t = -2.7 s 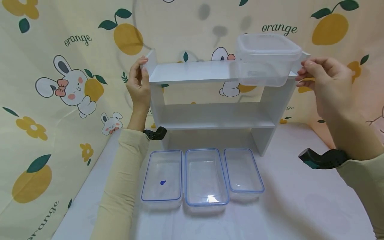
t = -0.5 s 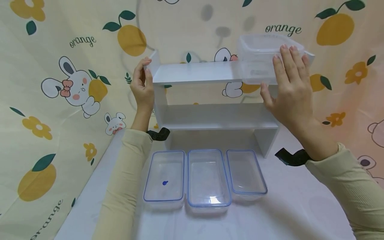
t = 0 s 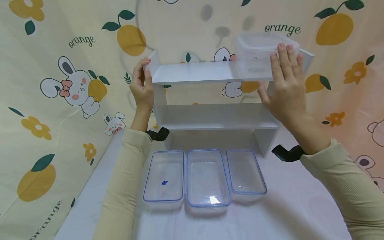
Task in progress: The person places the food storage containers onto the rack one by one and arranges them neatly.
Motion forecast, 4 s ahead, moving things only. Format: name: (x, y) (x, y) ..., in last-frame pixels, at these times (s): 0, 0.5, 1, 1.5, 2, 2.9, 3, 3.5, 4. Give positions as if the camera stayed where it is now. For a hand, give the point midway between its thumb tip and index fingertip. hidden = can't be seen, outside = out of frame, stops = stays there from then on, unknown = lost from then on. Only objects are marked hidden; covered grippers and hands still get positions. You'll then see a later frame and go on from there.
right hand: (270, 67) (269, 75) (267, 96) (265, 115) (260, 137) (258, 155) (258, 157) (261, 165) (262, 168)

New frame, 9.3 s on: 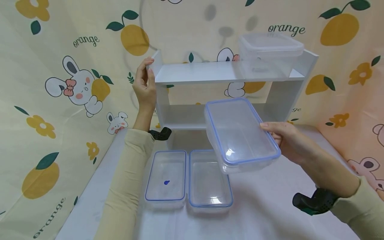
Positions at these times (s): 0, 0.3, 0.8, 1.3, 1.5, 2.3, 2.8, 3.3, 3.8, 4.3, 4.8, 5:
small clear container with blue-rimmed lid: (239, 135) (239, 131) (231, 126) (225, 121) (223, 117) (215, 104) (212, 94) (209, 86) (208, 83) (206, 79) (203, 76) (201, 75)
right hand: (276, 132) (273, 128) (266, 123) (249, 115) (246, 111) (239, 94) (236, 83) (234, 75) (231, 72) (229, 68) (226, 67) (224, 67)

